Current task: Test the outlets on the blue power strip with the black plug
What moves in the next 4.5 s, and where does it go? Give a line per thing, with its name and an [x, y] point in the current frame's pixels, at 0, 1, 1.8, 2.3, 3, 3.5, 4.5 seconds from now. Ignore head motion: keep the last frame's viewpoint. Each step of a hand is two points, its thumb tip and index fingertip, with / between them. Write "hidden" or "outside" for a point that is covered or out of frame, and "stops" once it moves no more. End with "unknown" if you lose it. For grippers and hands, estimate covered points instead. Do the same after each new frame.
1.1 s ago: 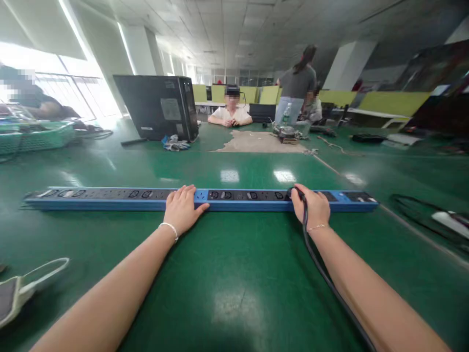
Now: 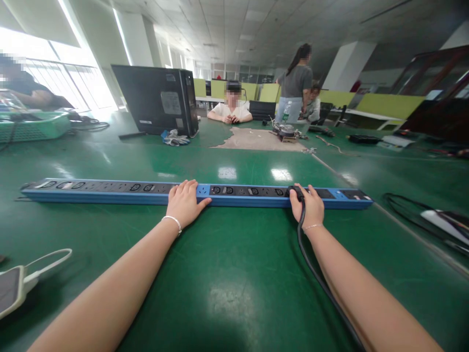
black plug with cord: [295, 191] [255, 185] [245, 184] [244, 188] stops
right hand: [293, 192]/[296, 185] [255, 185]/[255, 180] [240, 185]/[242, 182] [241, 190]/[244, 184] [242, 194]/[243, 182] [243, 202]/[244, 185] [243, 203]/[244, 187]

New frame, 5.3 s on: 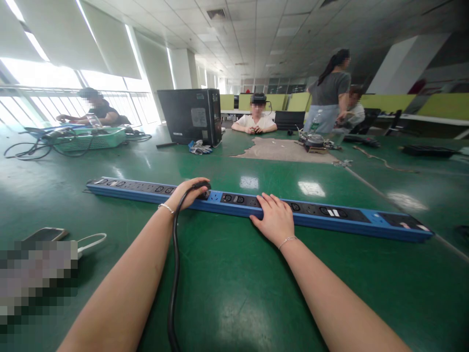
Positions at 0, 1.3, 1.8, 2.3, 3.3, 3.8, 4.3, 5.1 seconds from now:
black plug with cord: [205, 186] [214, 194] [214, 194] [208, 186] [178, 188] stops
left hand: [206, 188]/[208, 182] [218, 198]/[218, 191] [218, 199]/[218, 191] [210, 189]/[210, 181] [179, 191]/[182, 184] [180, 193]/[181, 185] [181, 196]/[174, 180] [175, 187]/[173, 197]

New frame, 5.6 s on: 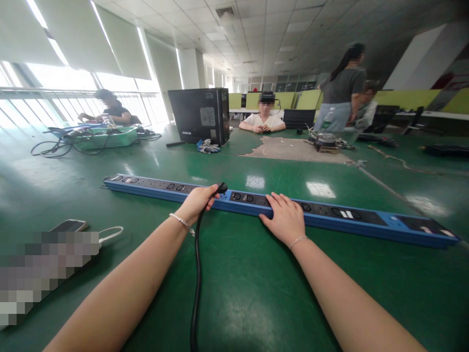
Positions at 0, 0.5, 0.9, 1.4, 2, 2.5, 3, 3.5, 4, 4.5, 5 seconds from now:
black plug with cord: [222, 189] [225, 192] [223, 191] [225, 194] [225, 194] [226, 194] [247, 190] [263, 193] [263, 197] stops
left hand: [218, 185]/[219, 198] [220, 188]/[222, 199] [219, 188]/[220, 199] [223, 192]/[223, 203] [224, 193]/[224, 203] [225, 191]/[225, 202] [241, 185]/[242, 198] [258, 189]/[262, 201] [262, 190]/[266, 202] [256, 194]/[256, 200] [258, 202]/[264, 196]
right hand: [263, 213]/[267, 197] [263, 213]/[267, 197] [263, 213]/[267, 197] [263, 213]/[266, 197] [263, 214]/[269, 196] [266, 214]/[275, 196] [265, 213]/[275, 197] [265, 214]/[275, 195] [267, 211]/[263, 189] stops

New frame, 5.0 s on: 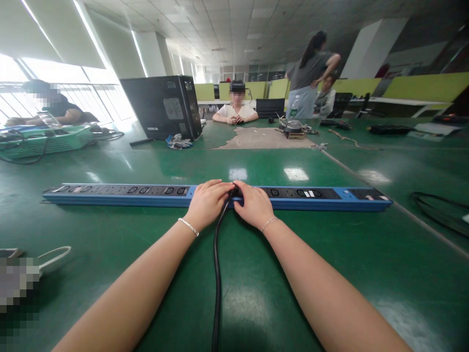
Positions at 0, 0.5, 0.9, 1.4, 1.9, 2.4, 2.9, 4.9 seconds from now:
black plug with cord: [234, 190] [236, 192] [237, 194] [234, 191] [267, 179] [295, 188] [295, 187] [338, 188]
right hand: [236, 201]/[233, 183] [237, 200]/[233, 184] [234, 198]/[233, 184] [230, 191]/[232, 189] [261, 174]/[261, 174] [295, 180]/[291, 182] [287, 183]/[287, 183] [339, 184]/[334, 182]

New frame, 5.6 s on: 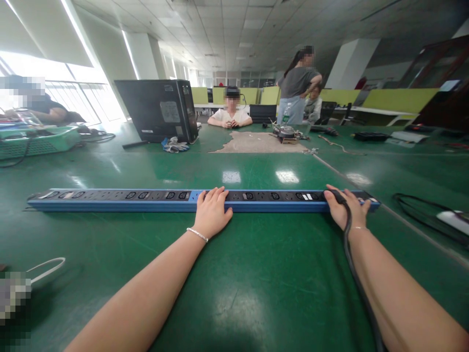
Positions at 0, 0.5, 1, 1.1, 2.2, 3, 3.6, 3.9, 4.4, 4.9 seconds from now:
black plug with cord: [336, 196] [357, 187] [350, 193] [349, 194] [341, 191] [335, 195] [308, 193] [293, 191] [296, 194] [295, 195]
right hand: [327, 193]/[325, 188] [370, 186]/[357, 180] unknown

